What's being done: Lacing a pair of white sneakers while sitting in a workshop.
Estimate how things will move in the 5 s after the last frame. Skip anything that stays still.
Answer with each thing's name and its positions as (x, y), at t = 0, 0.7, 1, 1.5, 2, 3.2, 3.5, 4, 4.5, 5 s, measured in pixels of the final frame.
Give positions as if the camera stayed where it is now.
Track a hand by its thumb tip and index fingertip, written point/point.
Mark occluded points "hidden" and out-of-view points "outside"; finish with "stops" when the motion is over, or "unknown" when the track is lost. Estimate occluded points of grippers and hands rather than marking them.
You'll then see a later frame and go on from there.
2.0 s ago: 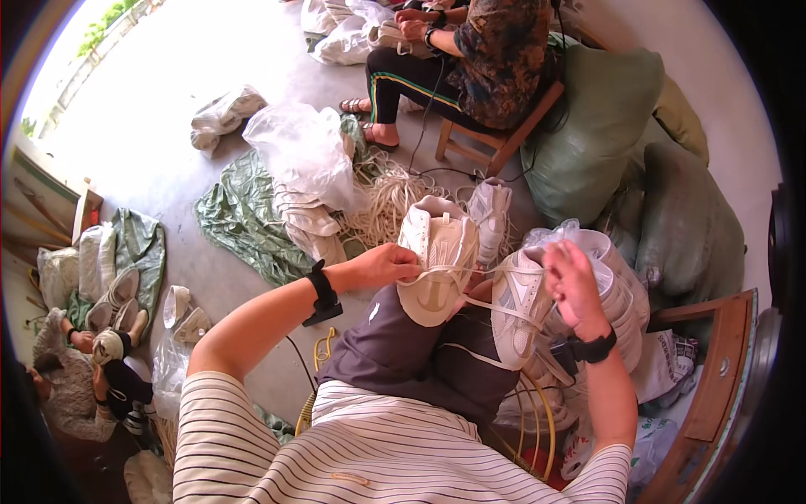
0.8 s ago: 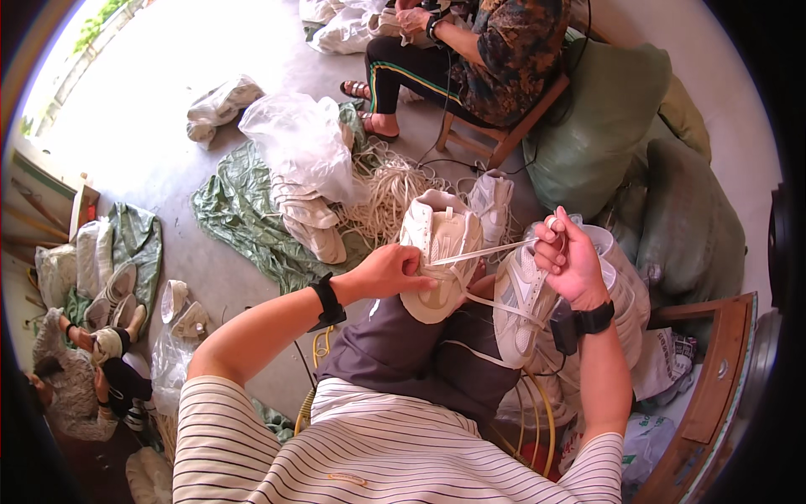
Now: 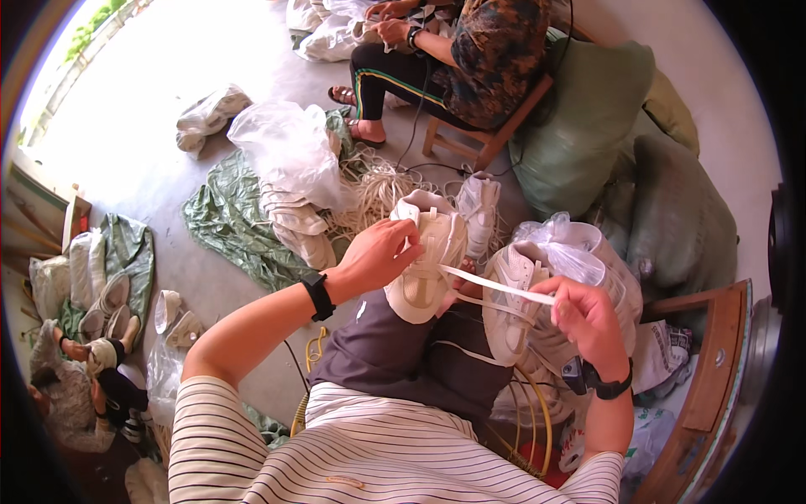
white sneaker: (426, 258) (433, 247) (441, 236) (449, 262) (449, 262) (432, 251) (434, 258) (449, 251) (447, 256) (444, 261)
white shoelace: (485, 282) (468, 345) (478, 341) (455, 258) (426, 253) (438, 257) (440, 255) (440, 256) (376, 234) (308, 230)
left hand: (423, 251)/(416, 250) (441, 299)/(437, 284) (476, 312)/(466, 298) (351, 116)/(365, 114) (218, 151)/(224, 145) (427, 253)/(425, 244) (431, 249)/(430, 242) (420, 261)/(426, 245) (286, 202)/(286, 196) (170, 182)/(165, 185)
right hand: (567, 287)/(546, 301) (524, 391)/(526, 391) (520, 393)/(523, 394) (555, 381)/(556, 388) (587, 323)/(590, 328) (442, 254)/(481, 216) (447, 258)/(484, 226) (458, 256)/(489, 226) unknown

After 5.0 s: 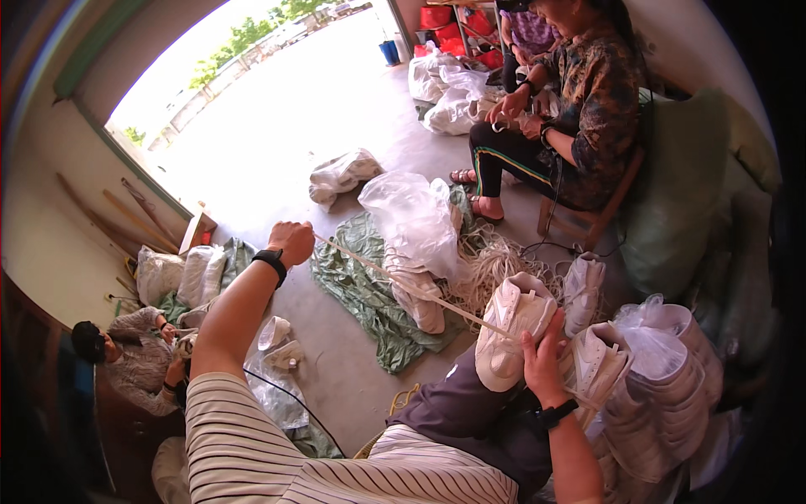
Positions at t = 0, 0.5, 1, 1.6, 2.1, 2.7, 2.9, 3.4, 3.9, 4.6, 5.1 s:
white sneaker: (514, 329) (512, 333) (509, 339) (506, 346) (506, 349) (495, 339) (495, 339) (492, 335) (492, 325) (489, 317) (494, 314)
white shoelace: (416, 291) (384, 290) (367, 295) (353, 302) (353, 304) (367, 290) (362, 290) (385, 287) (368, 287) (413, 370) (449, 373)
left hand: (312, 234)/(307, 235) (251, 228)/(247, 230) (218, 236)/(214, 237) (186, 248)/(182, 248) (182, 251)/(179, 253) (185, 222)/(183, 224) (191, 213)/(191, 214) (242, 198)/(243, 197) (201, 206)/(201, 210) (356, 241)/(362, 238) (486, 317)/(482, 318)

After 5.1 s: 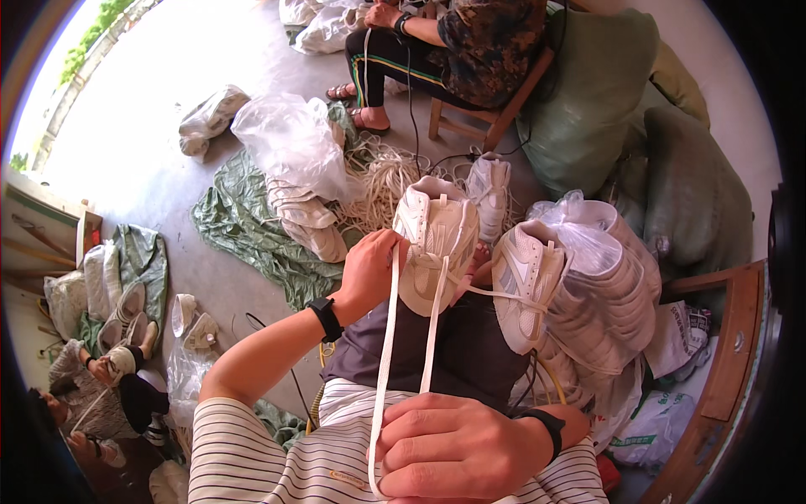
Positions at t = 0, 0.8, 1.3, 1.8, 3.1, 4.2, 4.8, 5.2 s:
white sneaker: (436, 244) (456, 236) (463, 242) (444, 238) (460, 223) (477, 228) (459, 250) (453, 261)
white shoelace: (388, 340) (409, 328) (403, 299) (415, 305) (413, 255) (416, 257) (411, 267) (412, 271)
left hand: (408, 242)/(403, 244) (428, 244)/(420, 243) (425, 244)/(416, 240) (420, 242)/(413, 241) (425, 239)/(421, 233) (429, 246)/(437, 230) (433, 239)/(424, 233) (438, 246)/(432, 232)
right hand: outside/(399, 487) (411, 453)/(416, 428) (392, 381)/(394, 364) (457, 255)/(484, 206) (455, 235)/(491, 203) (460, 237)/(494, 201) (458, 241)/(494, 205) (453, 244)/(491, 207)

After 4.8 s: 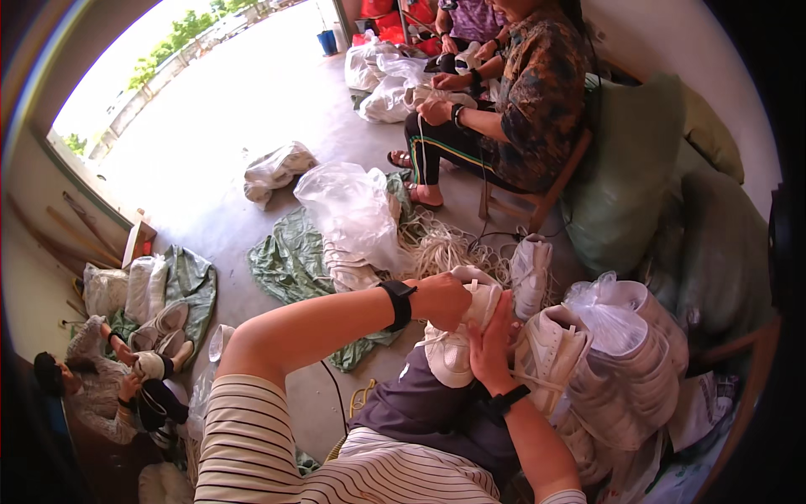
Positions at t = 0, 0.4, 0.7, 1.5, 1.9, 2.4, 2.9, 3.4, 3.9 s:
white shoelace: (435, 339) (434, 342) (438, 350) (448, 331) (454, 338) (495, 316) (539, 330) (507, 333) (477, 334)
left hand: (454, 318)/(448, 312) (457, 324)/(454, 312) (463, 337)/(461, 321) (490, 299)/(490, 301) (481, 314)/(484, 306) (456, 315)/(472, 302) (449, 312)/(465, 299) (461, 314)/(461, 311) (453, 327)/(449, 322)
right hand: (476, 321)/(509, 292) (471, 323)/(506, 293) (477, 337)/(513, 306) (474, 327)/(508, 299) (478, 322)/(485, 313) (540, 302)/(532, 295) (699, 320)/(696, 317) (607, 293)/(599, 300) (492, 332)/(501, 340)

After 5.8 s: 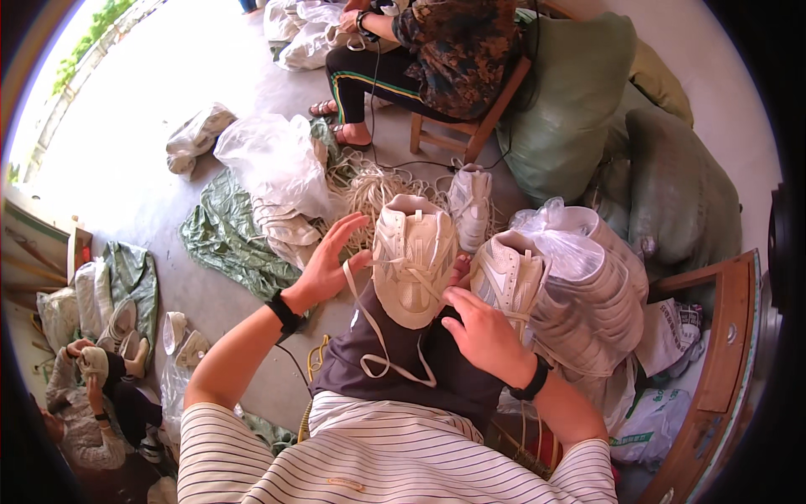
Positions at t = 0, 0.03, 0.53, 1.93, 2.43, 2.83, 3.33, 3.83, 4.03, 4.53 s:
white sneaker: (413, 261) (413, 261) (409, 261) (440, 240) (453, 242) (446, 247) (474, 262) (466, 248) (462, 243) (456, 233)
white shoelace: (378, 321) (377, 321) (434, 274) (553, 255) (596, 260) (596, 257) (534, 246) (485, 251) (477, 248) (407, 244)
left hand: (376, 257)/(371, 215) (372, 261)/(368, 218) (396, 270)/(411, 217) (429, 250)/(441, 206) (441, 249)/(451, 202) (446, 257)/(457, 250) (510, 239)/(509, 251) (598, 238)/(555, 292) (591, 225)/(573, 259) (448, 174)/(448, 241)
right hand: (449, 324)/(451, 301) (449, 322)/(453, 298) (466, 292)/(471, 286) (698, 262)/(698, 260) (725, 272)/(725, 268) (740, 255)/(741, 246) (612, 238)/(602, 233) (459, 252)/(457, 252) (456, 254)/(456, 253) (452, 257)/(453, 252)

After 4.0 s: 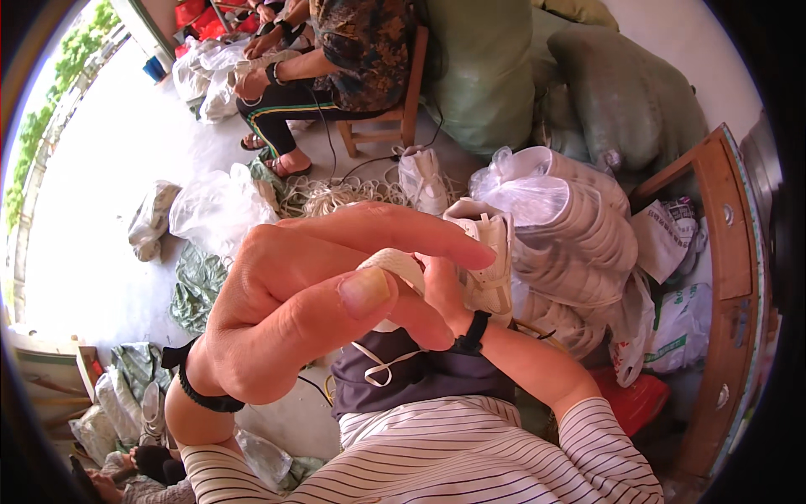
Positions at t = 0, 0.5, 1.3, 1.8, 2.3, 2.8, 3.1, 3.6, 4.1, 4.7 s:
white sneaker: (374, 269) (370, 257) (377, 264) (379, 286) (391, 271) (393, 268) (396, 264) (396, 259) (393, 264) (401, 254)
white shoelace: (395, 265) (327, 286) (346, 358) (410, 265) (424, 263) (421, 255) (420, 252) (413, 254) (409, 262) (413, 261)
left hand: (379, 288)/(422, 300) (246, 273)/(316, 301) outside/(385, 496) (523, 237)/(526, 288) (401, 221)/(388, 231) (394, 236)/(384, 253) (394, 237)/(390, 253) (388, 254)/(386, 262) stops
right hand: (404, 260)/(405, 257) (400, 264)/(400, 259) (402, 265)/(404, 261) (398, 273)/(404, 261) (405, 259)/(421, 224) (403, 262)/(412, 220) (400, 265)/(410, 222) (385, 277)/(412, 225) (373, 289)/(414, 236) (377, 286)/(415, 236)

